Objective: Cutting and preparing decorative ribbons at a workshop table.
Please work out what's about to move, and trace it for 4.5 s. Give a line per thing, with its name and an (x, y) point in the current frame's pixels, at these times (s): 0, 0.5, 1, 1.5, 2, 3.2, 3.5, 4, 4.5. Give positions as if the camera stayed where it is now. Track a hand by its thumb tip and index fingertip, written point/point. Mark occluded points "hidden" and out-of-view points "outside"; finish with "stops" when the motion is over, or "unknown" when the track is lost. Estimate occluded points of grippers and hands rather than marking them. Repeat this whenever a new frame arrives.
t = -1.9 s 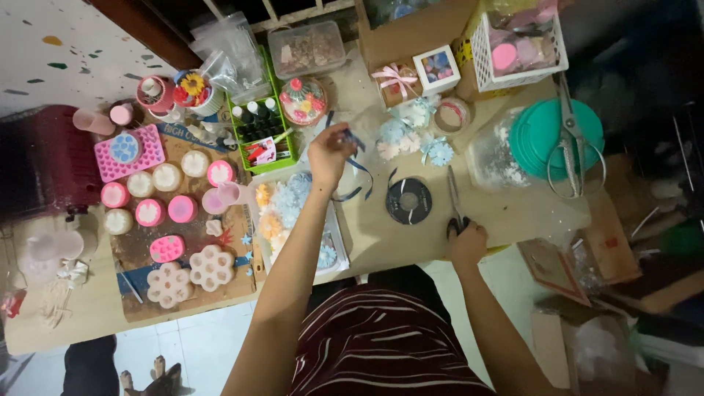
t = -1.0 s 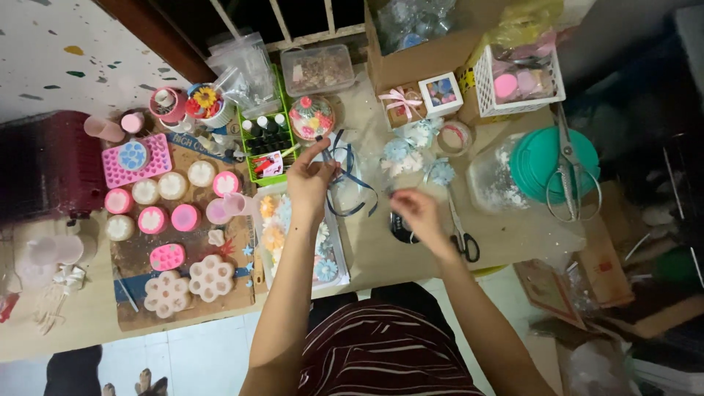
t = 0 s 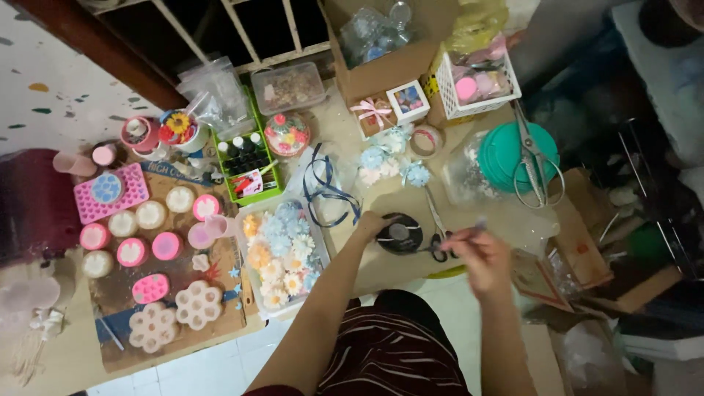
dark ribbon spool: (399, 233) (400, 212) (410, 236) stops
navy ribbon strip: (453, 233) (454, 201) (409, 191) (400, 203) (388, 185) (410, 201) (408, 203) (406, 208) (406, 195)
left hand: (393, 223)/(387, 224) (382, 199)/(379, 191) (390, 201)/(398, 183) (392, 223)/(405, 186) (355, 153)/(366, 121) (409, 214)/(407, 192) (410, 214)/(404, 195) (404, 211)/(406, 203) (405, 195)/(405, 188)
right hand: (456, 243)/(455, 239) (518, 203)/(527, 196) (426, 207)/(428, 202) (405, 222)/(408, 215) (418, 261)/(421, 256) (419, 222)/(419, 217) (415, 221)/(420, 216) (411, 221)/(416, 214) (409, 210)/(406, 203)

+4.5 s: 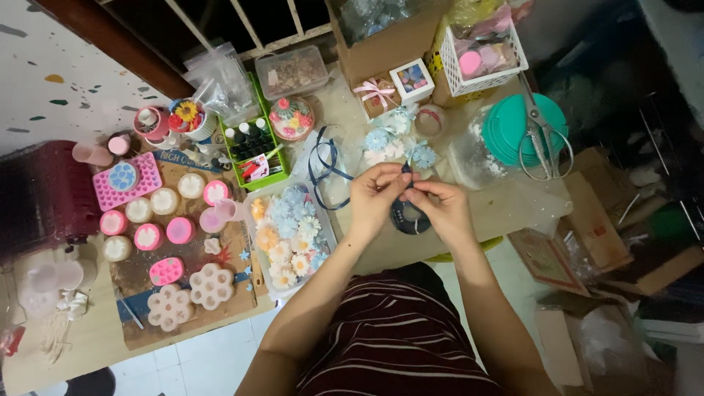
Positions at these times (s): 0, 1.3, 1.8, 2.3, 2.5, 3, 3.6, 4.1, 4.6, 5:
black-handled scissors: (450, 211) (450, 211) (450, 211) (450, 211) (450, 211) (450, 211) (450, 201) (449, 207) (429, 239) (421, 238)
navy ribbon strip: (407, 178) (410, 169) (402, 163) (368, 158) (359, 159) (376, 180) (374, 178) (373, 182) stops
left hand: (405, 178)/(406, 171) (409, 152)/(409, 146) (396, 143)/(394, 137) (336, 117)/(335, 113) (322, 115)/(321, 112) (396, 208)/(393, 197) (391, 206)/(396, 193) (386, 204)/(382, 192) stops
right hand: (410, 194)/(407, 187) (411, 182)/(405, 174) (406, 184)/(400, 183) (402, 204)/(396, 207) (403, 209)/(396, 210) (402, 211)/(398, 210) (442, 225)/(453, 219) (444, 234)/(454, 228) (436, 255)/(421, 273) (422, 255)/(420, 274)

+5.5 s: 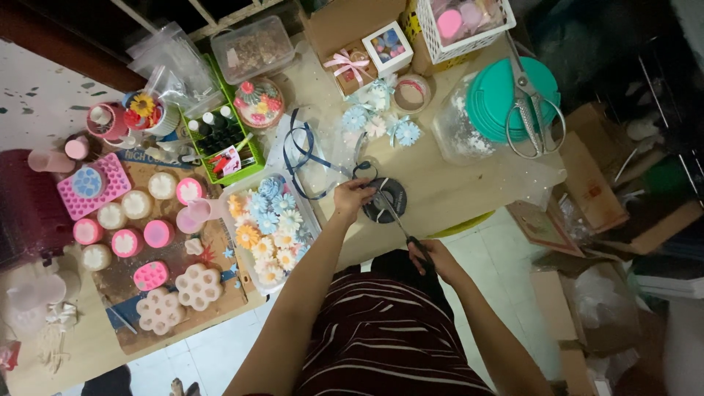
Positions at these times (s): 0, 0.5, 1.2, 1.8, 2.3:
black-handled scissors: (403, 231) (404, 230) (406, 231) (437, 187) (434, 196)
navy ribbon strip: (362, 167) (363, 168) (365, 167) (321, 180) (319, 174)
left hand: (374, 189)/(371, 181) (374, 190)/(371, 181) (375, 190)/(372, 181) (314, 187)/(306, 174) (326, 187)/(317, 171)
right hand: (409, 242)/(414, 259) (410, 243)/(416, 260) (413, 241)/(419, 257) (430, 208)/(445, 200) (384, 200)/(400, 186)

